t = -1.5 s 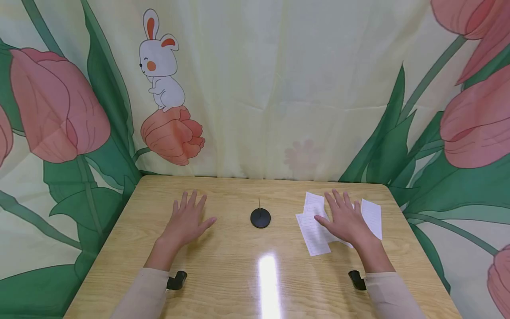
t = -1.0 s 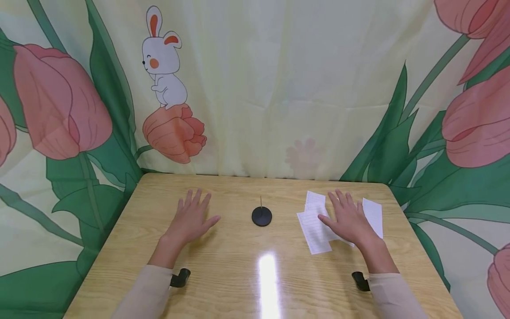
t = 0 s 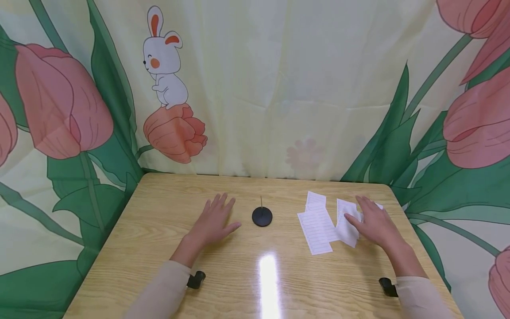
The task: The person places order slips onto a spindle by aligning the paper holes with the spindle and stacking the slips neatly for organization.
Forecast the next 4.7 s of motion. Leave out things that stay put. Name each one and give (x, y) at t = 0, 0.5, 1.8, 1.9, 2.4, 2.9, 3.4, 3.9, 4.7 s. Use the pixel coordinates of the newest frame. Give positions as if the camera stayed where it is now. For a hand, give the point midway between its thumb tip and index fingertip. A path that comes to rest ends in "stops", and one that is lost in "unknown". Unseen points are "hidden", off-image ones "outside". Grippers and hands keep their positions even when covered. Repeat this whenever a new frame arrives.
white paper order slip: (379, 207) (379, 207) (371, 217) (372, 217) (372, 216) (374, 217) (374, 219) (374, 220) (378, 207)
left hand: (239, 212) (251, 211) (265, 214) stops
right hand: (354, 207) (371, 209) (386, 225) (386, 226) (386, 230) (389, 230) (389, 231) (393, 227) (396, 213)

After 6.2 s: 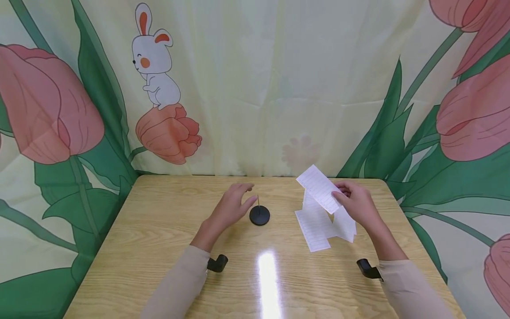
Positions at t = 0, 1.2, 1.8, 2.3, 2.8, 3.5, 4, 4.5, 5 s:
white paper order slip: (320, 189) (289, 191) (282, 193) (280, 194) (280, 196) (280, 197) (280, 200) (280, 204) (277, 212)
left hand: (258, 192) (268, 183) (263, 187) (260, 190) (260, 191) (262, 192) (262, 193) (262, 197) (261, 202)
right hand: (337, 191) (302, 192) (296, 193) (295, 193) (294, 194) (295, 195) (294, 199) (293, 203) (290, 214)

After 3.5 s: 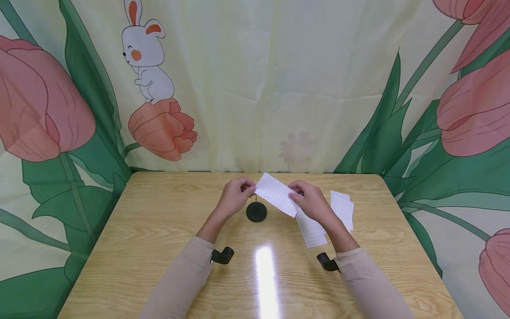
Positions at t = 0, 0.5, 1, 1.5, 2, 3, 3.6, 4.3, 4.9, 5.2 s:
white paper order slip: (277, 194) (277, 197) (277, 201) (274, 209) (273, 217) (272, 221) stops
left hand: (258, 189) (258, 190) (259, 194) (257, 199) (257, 204) (258, 207) (254, 207) (255, 210) stops
right hand: (292, 192) (291, 195) (290, 200) (287, 211) (285, 220) (284, 225) (298, 221) (335, 215) (351, 225) (352, 226)

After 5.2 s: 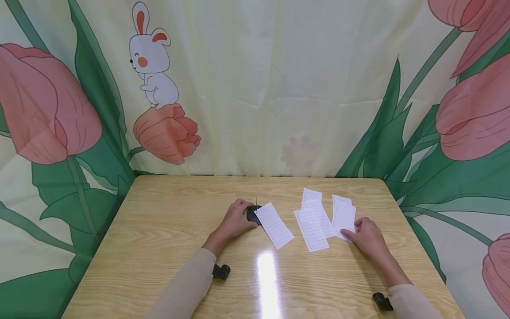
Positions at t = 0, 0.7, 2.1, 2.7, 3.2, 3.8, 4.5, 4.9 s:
white paper order slip: (343, 222) (345, 220) (349, 217) (348, 208) (336, 202) (321, 199) (301, 196) (289, 195)
left hand: (258, 216) (258, 215) (258, 216) (259, 216) (259, 215) (257, 210) (258, 191) (263, 186)
right hand: (354, 229) (358, 229) (363, 224) (365, 216) (353, 209) (338, 204) (319, 199) (307, 198)

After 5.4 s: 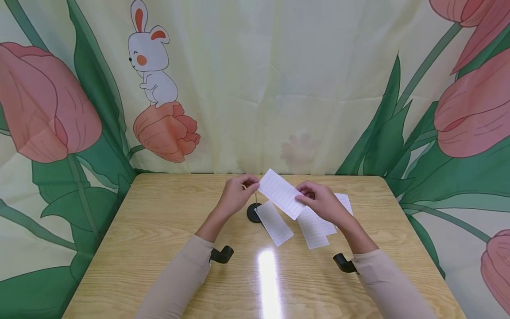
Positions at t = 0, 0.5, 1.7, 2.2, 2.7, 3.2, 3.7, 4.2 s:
white paper order slip: (282, 194) (279, 197) (278, 201) (277, 202) (276, 205) (276, 212) (275, 217) (274, 221)
left hand: (262, 185) (260, 188) (259, 190) (259, 190) (259, 195) (260, 200) (261, 204) (260, 208)
right hand: (298, 197) (295, 200) (293, 204) (292, 205) (291, 210) (290, 218) (289, 223) (287, 227)

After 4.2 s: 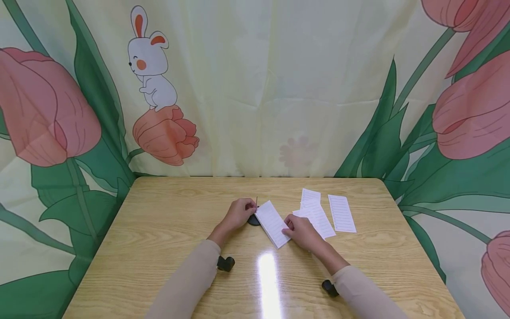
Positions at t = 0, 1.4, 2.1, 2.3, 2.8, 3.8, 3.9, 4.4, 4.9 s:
right hand: (286, 230) (296, 223) (333, 215) (343, 215) (352, 220) (355, 224) (356, 224) (357, 220) (361, 216)

